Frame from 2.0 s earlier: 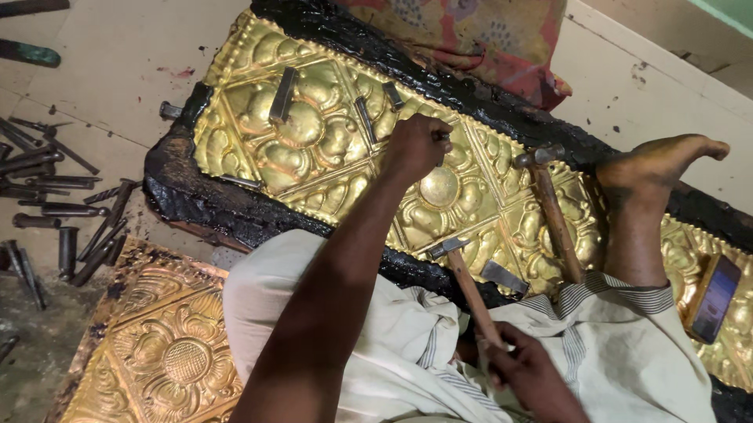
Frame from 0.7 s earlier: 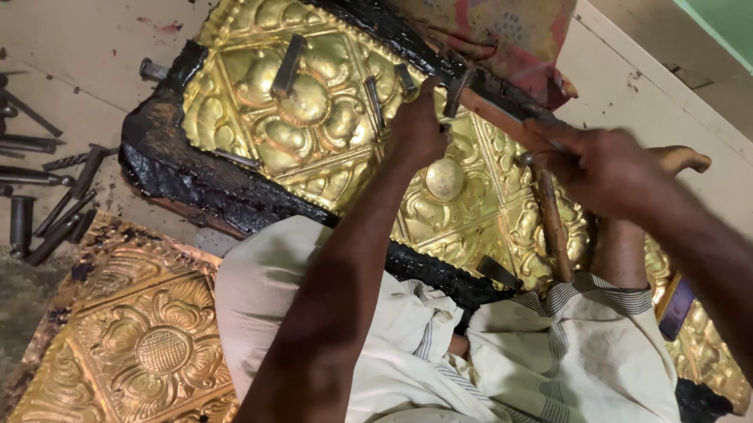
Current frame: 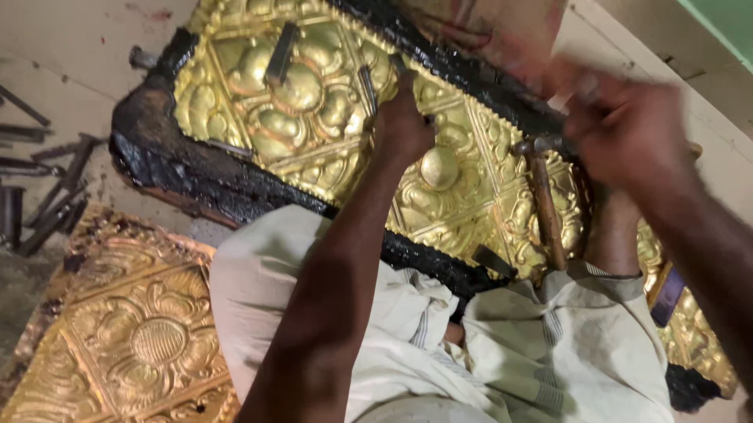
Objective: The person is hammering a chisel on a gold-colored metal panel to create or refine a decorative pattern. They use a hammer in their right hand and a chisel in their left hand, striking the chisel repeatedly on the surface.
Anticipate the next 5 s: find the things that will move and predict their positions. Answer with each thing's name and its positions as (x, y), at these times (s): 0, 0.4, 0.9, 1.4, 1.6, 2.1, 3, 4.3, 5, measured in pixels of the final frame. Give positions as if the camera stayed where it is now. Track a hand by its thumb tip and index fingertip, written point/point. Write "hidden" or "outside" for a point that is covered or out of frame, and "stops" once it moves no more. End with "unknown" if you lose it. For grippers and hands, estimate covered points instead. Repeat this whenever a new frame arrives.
wooden-handled hammer with blue stripe: (551, 73) (544, 71) (540, 60) (476, 105) (480, 108) (500, 62) (526, 104) (581, 54) (557, 116)
small steel chisel: (428, 121) (428, 119) (420, 118) (409, 125) (412, 127) (407, 127) (381, 129) (417, 108) (379, 108)
left hand: (435, 123)/(414, 68) (430, 122)/(405, 68) (423, 121)/(399, 73) (417, 121)/(386, 80) (414, 125)/(382, 86) (410, 129)/(371, 93) (395, 127)/(381, 112) (425, 110)/(403, 65) (392, 105)/(378, 90)
right hand: (565, 119)/(553, 103) (552, 120)/(551, 113) (544, 114)/(534, 102) (537, 141)/(522, 103) (529, 146)/(516, 110) (529, 155)/(517, 117) (544, 184)/(551, 132) (569, 117)/(558, 93) (559, 172)/(564, 135)

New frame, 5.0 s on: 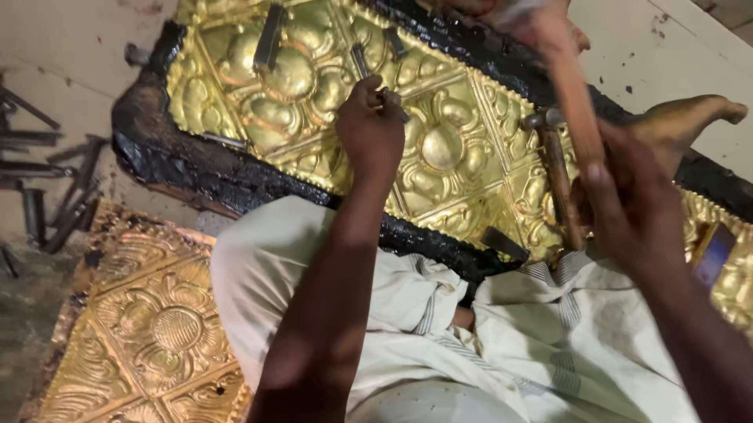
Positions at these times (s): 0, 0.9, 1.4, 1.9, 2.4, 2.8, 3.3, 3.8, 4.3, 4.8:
wooden-handled hammer with blue stripe: (574, 103) (544, 87) (550, 88) (549, 105) (548, 122) (593, 140) (533, 151) (547, 180) (556, 194) (541, 194)
small steel chisel: (386, 102) (438, 105) (439, 110) (440, 109) (452, 109) (454, 117) (462, 117) (463, 128) (469, 124) (459, 136)
left hand: (398, 99)/(383, 83) (440, 112)/(436, 69) (439, 113)/(437, 76) (441, 117)/(440, 75) (455, 117)/(460, 79) (453, 122)/(460, 93) (461, 126)/(470, 98) (462, 133)/(475, 109) (468, 136)/(478, 126) (457, 145)/(464, 136)
right hand: (576, 165)/(582, 123) (574, 132)/(570, 119) (570, 131)/(569, 120) (591, 129)/(589, 122) (584, 152)/(584, 122) (578, 173)/(585, 139) (561, 193)/(562, 163) (550, 212)/(549, 196) (530, 242)/(549, 217) (523, 239)/(529, 219)

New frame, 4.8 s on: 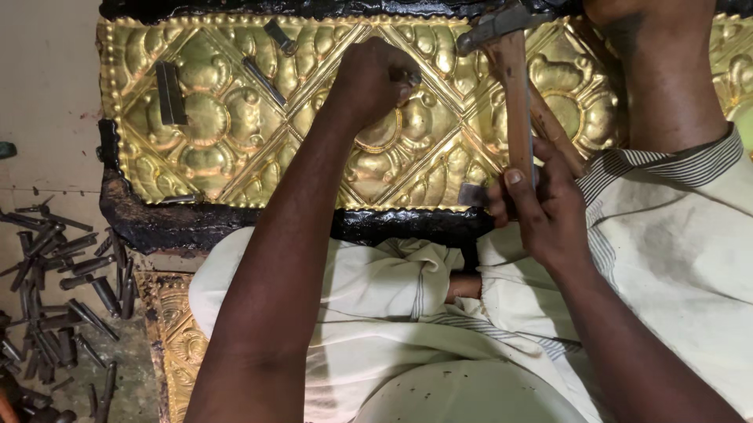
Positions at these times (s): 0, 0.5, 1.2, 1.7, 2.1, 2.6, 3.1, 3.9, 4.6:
wooden-handled hammer with blue stripe: (518, 106) (479, 128) (561, 116) (501, 141) (489, 165) (496, 151) (479, 148) (491, 136) (513, 98)
small steel chisel: (409, 76) (412, 84) (419, 91) (419, 101) (421, 110) (409, 54) (414, 78) (423, 93) (409, 73)
left hand: (412, 88)/(415, 73) (413, 92)/(414, 81) (410, 100)/(417, 96) (412, 106)/(422, 103) (409, 109)/(423, 108) (412, 81)/(412, 71) (412, 86)/(414, 78) (415, 103)/(421, 94) (408, 80)/(407, 69)
right hand: (509, 174)/(518, 141) (506, 171)/(517, 116) (517, 189)/(511, 184) (497, 208)/(507, 181) (482, 219)/(499, 186) (477, 220)/(496, 184) (509, 175)/(512, 154) (495, 196)/(501, 163) (515, 164)/(535, 118)

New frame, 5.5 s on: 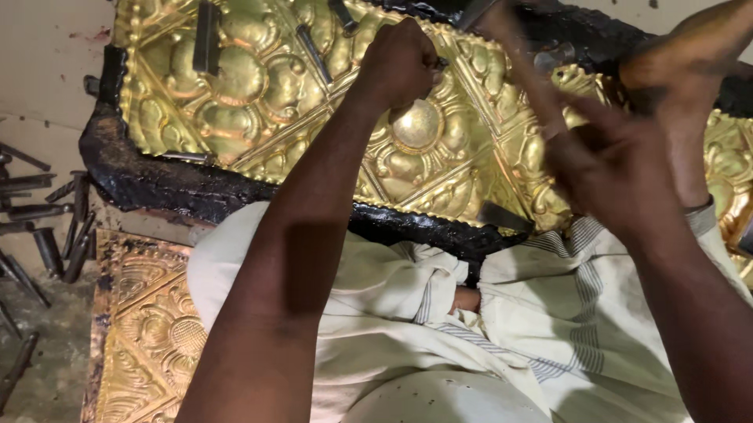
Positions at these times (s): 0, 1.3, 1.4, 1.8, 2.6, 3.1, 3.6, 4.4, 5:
wooden-handled hammer with blue stripe: (533, 82) (485, 15) outside outside (476, 10) (425, 44) (413, 61) (396, 87) (405, 89)
small steel chisel: (439, 65) (417, 45) (409, 47) (406, 43) (396, 57) (389, 62) (389, 67) (381, 84) (387, 96)
left hand: (441, 73)/(431, 64) (418, 48)/(403, 51) (417, 49)/(404, 53) (409, 54)/(399, 55) (404, 64)/(396, 44) (392, 65)/(349, 10) (387, 71)/(338, 18) (380, 75)/(325, 44) (386, 88)/(340, 63)
right hand: (557, 121)/(559, 84) (561, 29)/(576, 23) (554, 29)/(565, 11) (544, 50)/(535, 22) (514, 65)/(511, 4) (489, 71)/(474, 38) (507, 45)/(490, 28) (464, 97)/(445, 67) (497, 123)/(473, 89)

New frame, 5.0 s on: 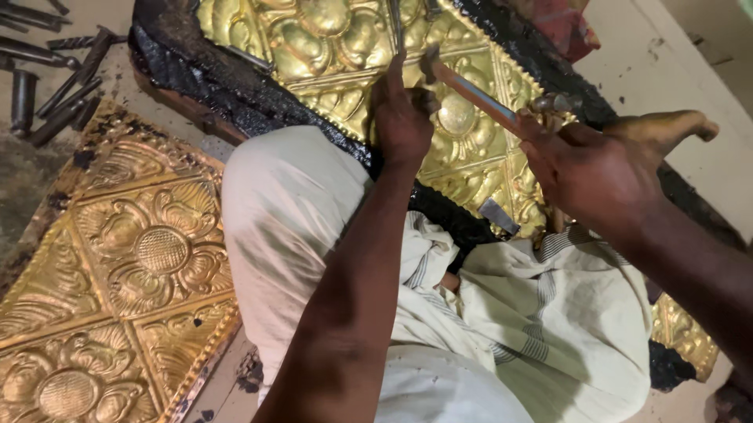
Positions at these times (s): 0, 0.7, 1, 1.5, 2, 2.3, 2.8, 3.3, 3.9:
wooden-handled hammer with blue stripe: (482, 101) (462, 123) (487, 135) (488, 140) (536, 99) (487, 77) (456, 117) (499, 104) (468, 91)
small steel chisel: (427, 102) (425, 109) (424, 112) (422, 118) (419, 96) (418, 92) (410, 102) (422, 101) (416, 103)
left hand: (427, 95)/(403, 54) (417, 108)/(401, 71) (425, 102)/(401, 73) (432, 113)/(407, 83) (414, 84)/(417, 71) (418, 94)/(411, 60) (418, 102)/(400, 61) (419, 104)/(403, 66) (415, 100)/(393, 52)
right hand: (544, 158)/(541, 125) (539, 185)/(517, 145) (552, 189)/(526, 147) (553, 194)/(530, 156) (561, 173)/(570, 123) (534, 150)/(531, 95) (534, 166)/(503, 122) (541, 163)/(526, 120) (534, 153)/(510, 106)

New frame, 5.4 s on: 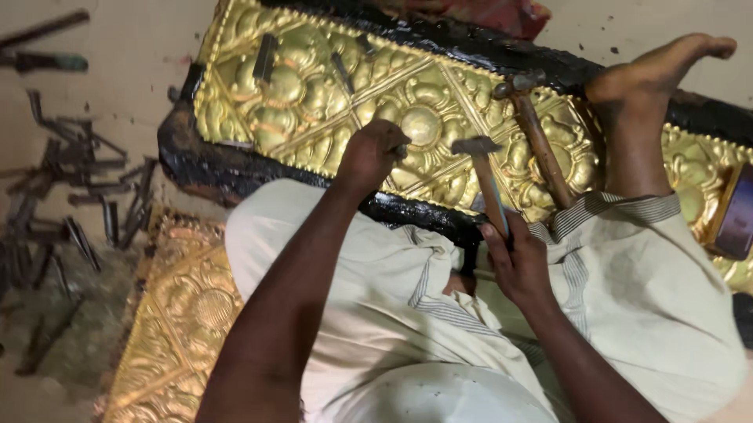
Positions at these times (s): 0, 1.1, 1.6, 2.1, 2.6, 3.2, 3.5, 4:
wooden-handled hammer with blue stripe: (489, 194) (433, 207) (437, 199) (436, 203) (430, 218) (437, 199) (430, 208) (437, 209)
small steel chisel: (399, 152) (397, 165) (397, 164) (397, 164) (399, 166) (402, 165) (408, 166) (408, 169)
left hand: (396, 147)/(408, 141) (401, 160)/(410, 150) (401, 161)/(409, 148) (398, 165)/(409, 152) (403, 164)/(411, 151) (401, 164)/(412, 151) (406, 163)/(419, 151) (407, 165)/(417, 151)
right hand: (487, 231)/(495, 218) (462, 257)/(440, 208) (461, 254)/(442, 214) (461, 255)/(448, 217) (469, 249)/(454, 227) (470, 240)/(460, 213) (471, 234)/(458, 209) (469, 226)/(480, 229)

